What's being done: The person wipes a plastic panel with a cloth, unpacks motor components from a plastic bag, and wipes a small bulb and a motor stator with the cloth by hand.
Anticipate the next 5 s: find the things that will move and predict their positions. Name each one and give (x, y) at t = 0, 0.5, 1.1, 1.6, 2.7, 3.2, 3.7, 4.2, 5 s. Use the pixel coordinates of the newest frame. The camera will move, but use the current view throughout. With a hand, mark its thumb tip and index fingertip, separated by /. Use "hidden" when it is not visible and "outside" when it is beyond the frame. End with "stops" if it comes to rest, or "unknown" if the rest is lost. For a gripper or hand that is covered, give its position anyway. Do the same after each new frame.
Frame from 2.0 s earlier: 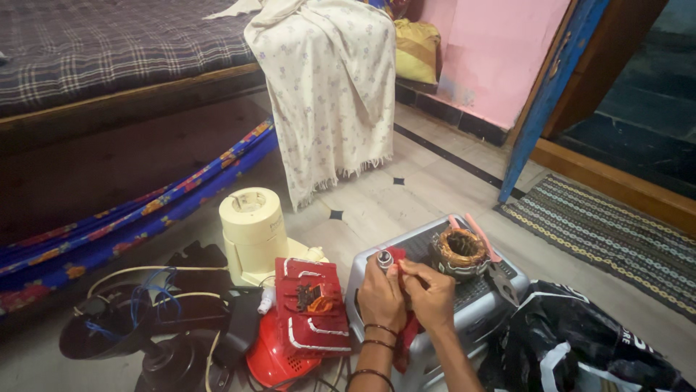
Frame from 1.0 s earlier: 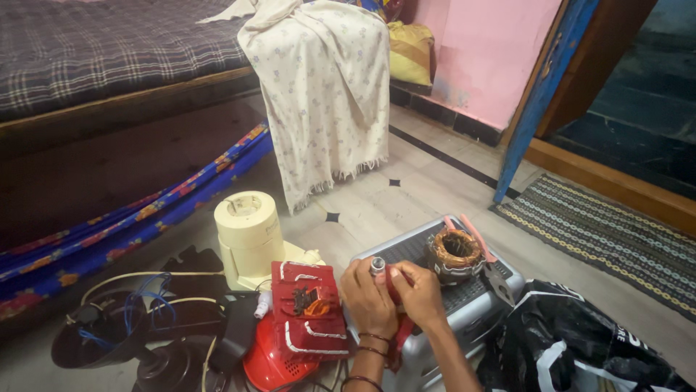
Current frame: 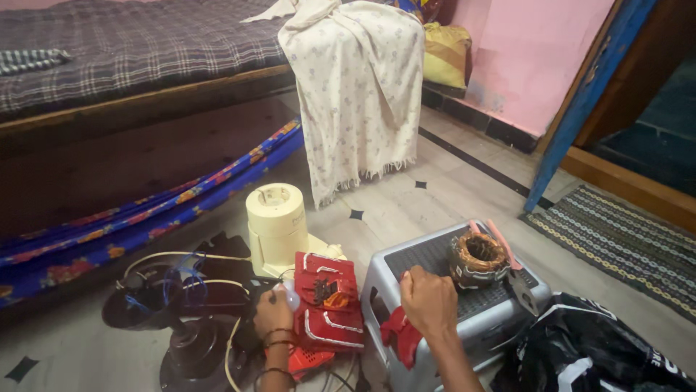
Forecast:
small light bulb: (289, 297) (284, 306) (275, 307) stops
red and yellow cloth: (401, 332) (402, 332) (401, 333) hidden (425, 296) (434, 303) (435, 303) (428, 304) (409, 303)
pink-handled pliers: (508, 265) (508, 265) (508, 265) (508, 265) (508, 265) (500, 260) (521, 249) (398, 248) (407, 254)
copper-wound motor stator: (478, 259) (478, 259) (478, 259) (478, 259) (462, 240) stops
left hand: (281, 286)/(276, 291) (283, 292)/(276, 295) (323, 266)/(321, 260) (415, 271)/(418, 256) (428, 279)/(421, 271) (426, 275)/(427, 278) (422, 273)/(424, 283) (417, 277)/(419, 278) (399, 265)/(403, 259)
right hand: (406, 273)/(412, 283) (406, 273)/(412, 282) (405, 274)/(411, 282) (414, 270)/(416, 269) (452, 268)/(463, 239) (492, 287)/(516, 267) (526, 292)/(537, 273) (435, 278)/(432, 265) (432, 288)/(436, 263)

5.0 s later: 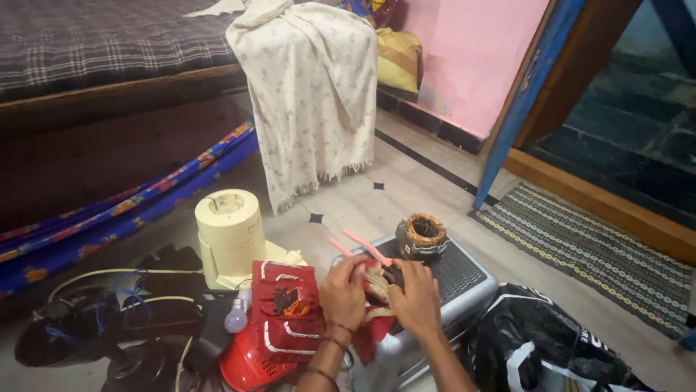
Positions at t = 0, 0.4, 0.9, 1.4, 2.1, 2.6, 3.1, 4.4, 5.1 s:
red and yellow cloth: (373, 302) (374, 268) (369, 274) (342, 270) (370, 281) (337, 292) (368, 257) (351, 263) (350, 271)
pink-handled pliers: (370, 255) (354, 239) (392, 279) (377, 270) (392, 276) (370, 277) (378, 280) (338, 272) (341, 275)
left hand: (362, 266)/(367, 259) (378, 266)/(375, 253) (371, 283)/(373, 266) (332, 271)/(337, 257) (372, 288)/(366, 279) (333, 295)/(322, 286) (381, 270)/(378, 269) (398, 276)/(386, 265) (399, 280)/(389, 280)
right hand: (395, 286)/(397, 262) (401, 284)/(395, 268) (387, 284)/(389, 271) (387, 282)/(388, 272) (392, 282)/(390, 272) (389, 283)/(384, 270) (390, 283)/(386, 268) (399, 273)/(393, 268) (403, 274)/(398, 261)

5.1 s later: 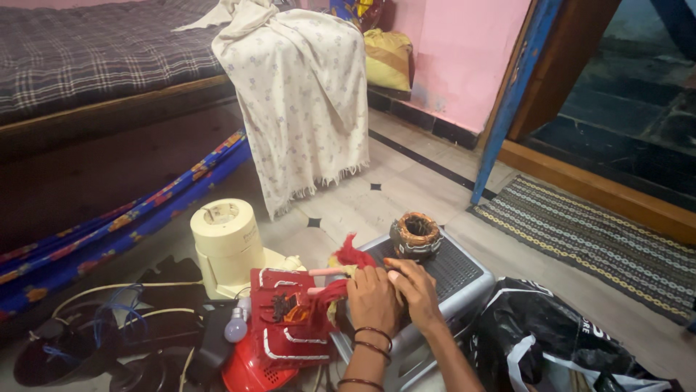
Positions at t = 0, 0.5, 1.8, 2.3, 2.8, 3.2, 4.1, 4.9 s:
red and yellow cloth: (341, 274) (345, 283) (344, 290) (345, 290) (348, 289) (344, 290) (342, 267) (355, 261)
pink-handled pliers: (329, 280) (330, 293) (330, 296) (330, 298) (330, 298) (328, 299) (322, 289) (369, 282)
left hand: (391, 281)/(381, 281) (395, 278)/(385, 290) (393, 286)/(386, 288) (396, 278)/(386, 285) (398, 289)/(391, 289) (395, 278)/(387, 284) (388, 283)/(377, 255) (358, 275)/(367, 264)
right hand: (394, 274)/(389, 262) (407, 269)/(390, 263) (392, 276)/(388, 255) (387, 284)/(387, 256) (381, 292)/(390, 255) (405, 266)/(396, 259) (400, 274)/(396, 267) (397, 274)/(395, 267)

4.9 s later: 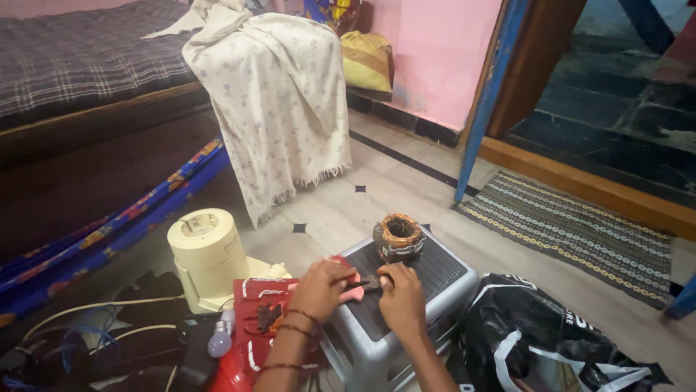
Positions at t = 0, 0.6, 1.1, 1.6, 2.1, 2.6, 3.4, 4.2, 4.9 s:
red and yellow cloth: (339, 268) (299, 350) (303, 360) (298, 349) (301, 348) (315, 340) (315, 346) stops
pink-handled pliers: (355, 289) (344, 289) (330, 291) (315, 299) (346, 290) (316, 304) stops
left hand: (344, 282)/(353, 270) (311, 280)/(308, 281) (330, 308)/(322, 301) (304, 322)/(290, 315) (365, 295)/(346, 284) (370, 288)/(369, 289) (381, 283)/(370, 293) stops
right hand: (383, 279)/(381, 272) (380, 278)/(378, 271) (361, 286)/(368, 273) (352, 291)/(364, 274) (379, 280)/(387, 264) (385, 295)/(381, 281) (360, 318)/(363, 284) (354, 322)/(353, 286) (360, 319)/(362, 282)

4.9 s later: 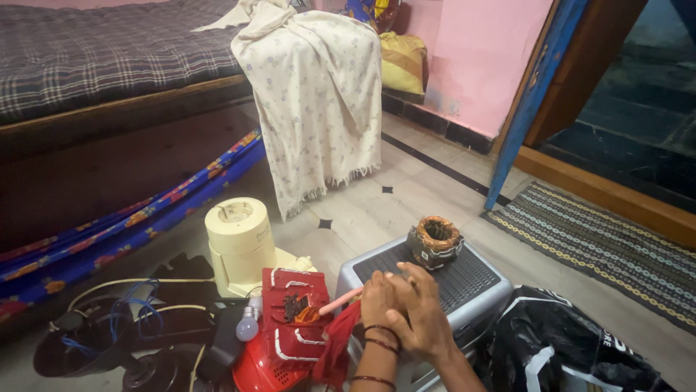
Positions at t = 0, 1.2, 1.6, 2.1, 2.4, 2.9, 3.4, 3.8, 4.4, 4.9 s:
red and yellow cloth: (339, 339) (328, 357) (331, 333) (312, 327) (407, 268) (390, 288) (396, 270) (394, 270) (350, 287) (393, 256)
pink-handled pliers: (344, 299) (375, 287) (376, 295) (372, 296) (331, 306) (357, 294) (382, 282) (381, 287) (369, 286) (384, 286)
left hand: (403, 283)/(394, 286) (359, 300)/(374, 291) (343, 286)/(344, 313) (324, 264)/(326, 252) (398, 295)/(399, 266) (379, 322)/(383, 289) (389, 285)/(391, 260) (381, 277)/(378, 264) (335, 311)/(329, 294) (387, 285)/(384, 270)
right hand: (390, 313)/(393, 277) (414, 279)/(410, 255) (405, 281)/(400, 259) (404, 277)/(404, 262) (406, 284)/(403, 273) (409, 275)/(403, 263) stops

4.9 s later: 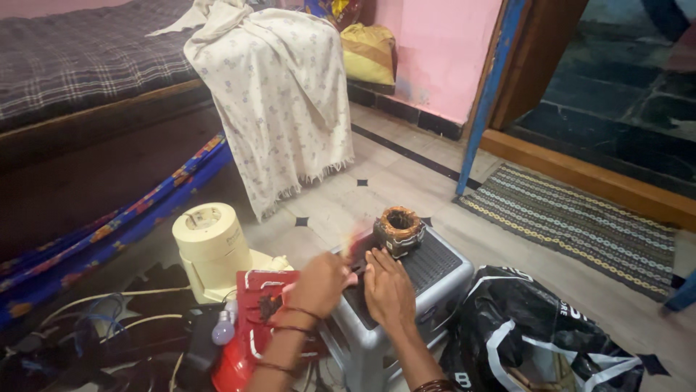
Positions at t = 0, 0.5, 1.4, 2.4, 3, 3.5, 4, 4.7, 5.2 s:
red and yellow cloth: (357, 248) (331, 281) (361, 289) (358, 292) (358, 297) (358, 299) (369, 295) (358, 308) (360, 306)
pink-handled pliers: (350, 279) (340, 272) (296, 297) (340, 293) (346, 291) (297, 311) (355, 290) (339, 275) (353, 289)
left hand: (352, 278)/(349, 263) (325, 299)/(316, 294) (350, 273)/(339, 255) (353, 289)/(336, 269) (355, 291)/(341, 266) (357, 295)/(342, 264) (354, 299)/(345, 268) (341, 276)/(325, 264) (363, 288)/(349, 287)
right hand: (370, 265)/(369, 252) (373, 265)/(371, 252) (383, 259)/(377, 251) (367, 276)/(367, 270) (366, 274)/(364, 269) (360, 282)/(357, 271) (383, 269)/(383, 255) (386, 269)/(384, 262) (373, 272)/(366, 257)

